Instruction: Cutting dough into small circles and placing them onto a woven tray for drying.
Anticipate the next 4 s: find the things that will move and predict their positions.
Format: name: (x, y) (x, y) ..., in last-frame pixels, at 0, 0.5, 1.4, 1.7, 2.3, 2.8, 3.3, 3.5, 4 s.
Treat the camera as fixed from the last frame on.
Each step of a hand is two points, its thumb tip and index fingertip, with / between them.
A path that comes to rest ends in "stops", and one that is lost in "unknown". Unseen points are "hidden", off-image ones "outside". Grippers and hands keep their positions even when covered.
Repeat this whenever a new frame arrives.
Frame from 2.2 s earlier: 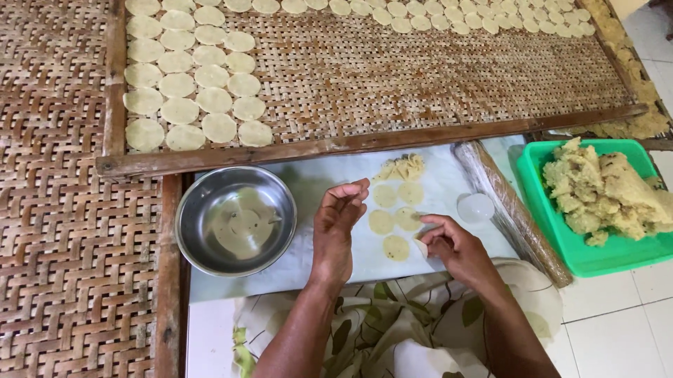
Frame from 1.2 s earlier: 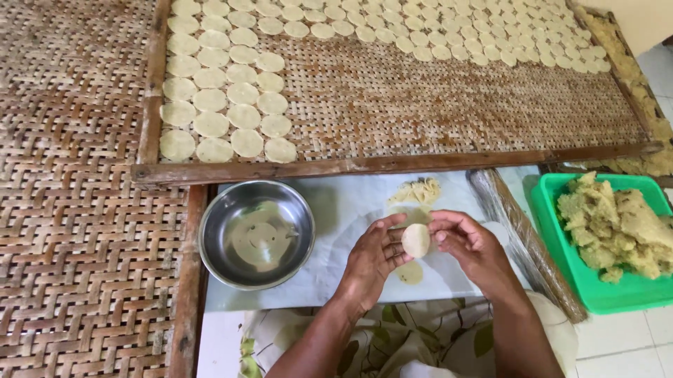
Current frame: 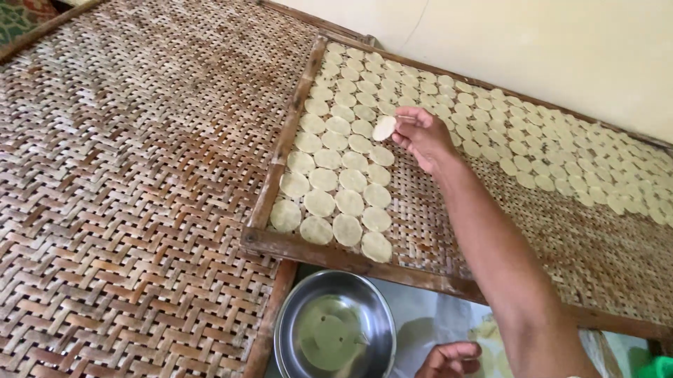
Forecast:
thin round dough disc: (384, 128) (382, 134) (386, 137) (396, 147) stops
left hand: (461, 369)/(467, 350) (459, 362)/(465, 347) (469, 375)/(471, 354) (469, 372)/(474, 358) outside (460, 377)/outside outside outside/(504, 377) outside/(484, 364)
right hand: (398, 125)/(395, 114) (395, 133)/(394, 122) (415, 148)/(397, 128) (435, 157)/(421, 139) (546, 377)/(552, 368) outside outside/(510, 370) outside/(512, 371) outside

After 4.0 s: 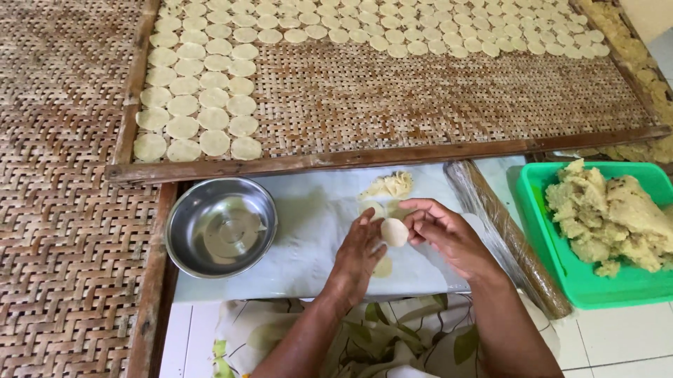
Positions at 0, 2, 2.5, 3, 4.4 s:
thin round dough disc: (393, 232) (286, 61) (290, 62) (285, 64) (288, 59)
right hand: (415, 224)/(401, 209) (298, 59)/(297, 46) (304, 60)/(302, 51) (304, 60)/(297, 48) (415, 229)/(422, 219)

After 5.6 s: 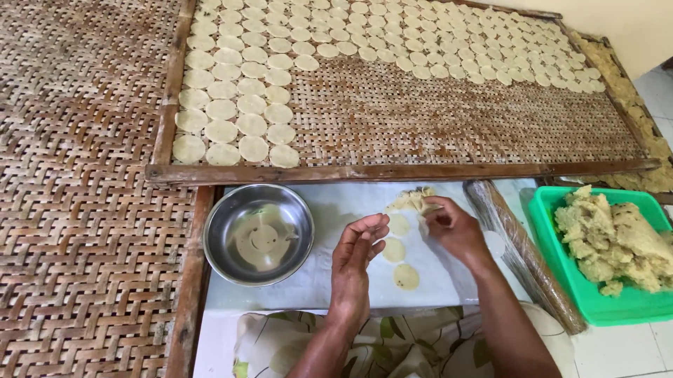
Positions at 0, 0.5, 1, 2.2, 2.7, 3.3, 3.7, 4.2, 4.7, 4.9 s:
thin round dough disc: (424, 223) (406, 225) (396, 230) (301, 78) (307, 81) (303, 79) stops
right hand: (427, 224)/(425, 202) (431, 224)/(423, 204) (422, 226)/(409, 212) (316, 75)/(309, 65) (322, 80)/(318, 69) (318, 79)/(315, 68) (320, 81)/(316, 70) (322, 82)/(315, 68) (334, 87)/(315, 71) (341, 95)/(327, 78)

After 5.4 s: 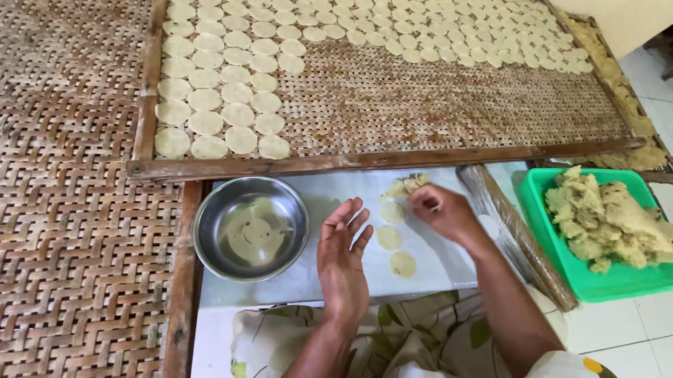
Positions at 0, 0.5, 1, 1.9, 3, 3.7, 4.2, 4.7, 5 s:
thin round dough disc: (392, 212) (392, 212) (397, 215) (408, 208) (298, 83) stops
left hand: (336, 225)/(347, 206) (342, 225)/(351, 206) (342, 226)/(351, 206) (346, 226)/(354, 209) (356, 224)/(363, 211) (358, 226)/(365, 213) stops
right hand: (412, 208)/(412, 200) (381, 218)/(391, 212) (403, 214)/(398, 197) (425, 200)/(419, 188) (315, 78)/(311, 69) (312, 79)/(307, 69) (315, 82)/(310, 72) (318, 85)/(310, 73) (326, 92)/(311, 77)

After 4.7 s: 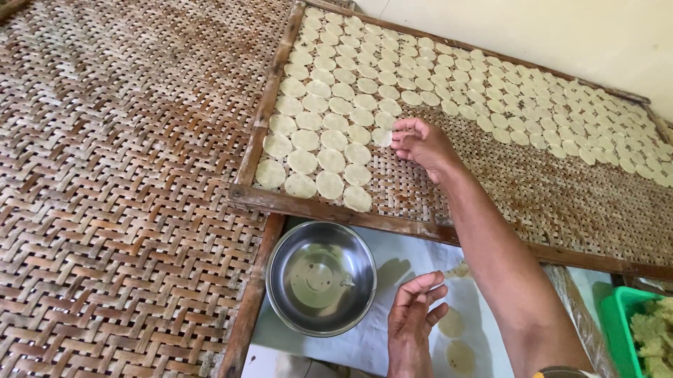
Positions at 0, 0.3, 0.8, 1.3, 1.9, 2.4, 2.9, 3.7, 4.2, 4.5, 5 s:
thin round dough disc: (383, 136) (386, 137) (385, 148) (385, 148) (380, 145) (379, 137) (413, 254) (447, 294) (443, 294) (443, 251) (378, 136)
left hand: (422, 293)/(431, 281) (426, 299)/(436, 284) (410, 324)/(419, 303) (413, 313)/(424, 295) (419, 312)/(429, 294) (418, 308)/(428, 291) (373, 296)/(402, 266) (390, 297)/(418, 267) (397, 301)/(416, 269) (399, 303)/(402, 269) (400, 300)/(412, 277)
right hand: (401, 140)/(395, 128) (409, 149)/(397, 133) (439, 166)/(428, 146) (398, 162)/(380, 128) (386, 149)/(371, 119) (395, 132)/(389, 109) (444, 247)/(428, 217) (478, 285)/(465, 255) (460, 279)/(453, 245) (461, 241)/(450, 215) (393, 133)/(389, 116)

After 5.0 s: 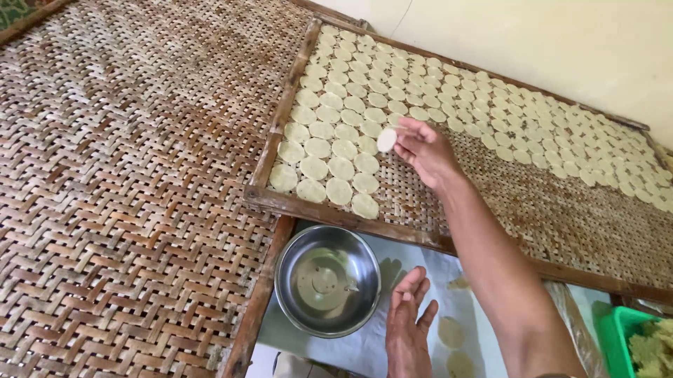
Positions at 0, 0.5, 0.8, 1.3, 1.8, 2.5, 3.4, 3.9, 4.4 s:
thin round dough disc: (451, 333) (451, 333) (451, 333) (451, 333) (451, 333) (451, 333) (455, 311) (453, 309) (468, 305)
left hand: (403, 293)/(414, 273) (403, 291)/(415, 272) (402, 291)/(415, 272) (403, 291)/(416, 271) (403, 291)/(416, 271) (390, 285)/(405, 260) (403, 288)/(413, 264) (406, 289)/(417, 266) (419, 298)/(422, 278)
right hand: (401, 138)/(398, 123) (403, 144)/(403, 129) (404, 146)/(403, 131) (404, 146)/(403, 132) (411, 151)/(405, 124) (454, 222)/(454, 206) (458, 315)/(455, 293) (454, 314)/(451, 291) (490, 307)/(483, 282)

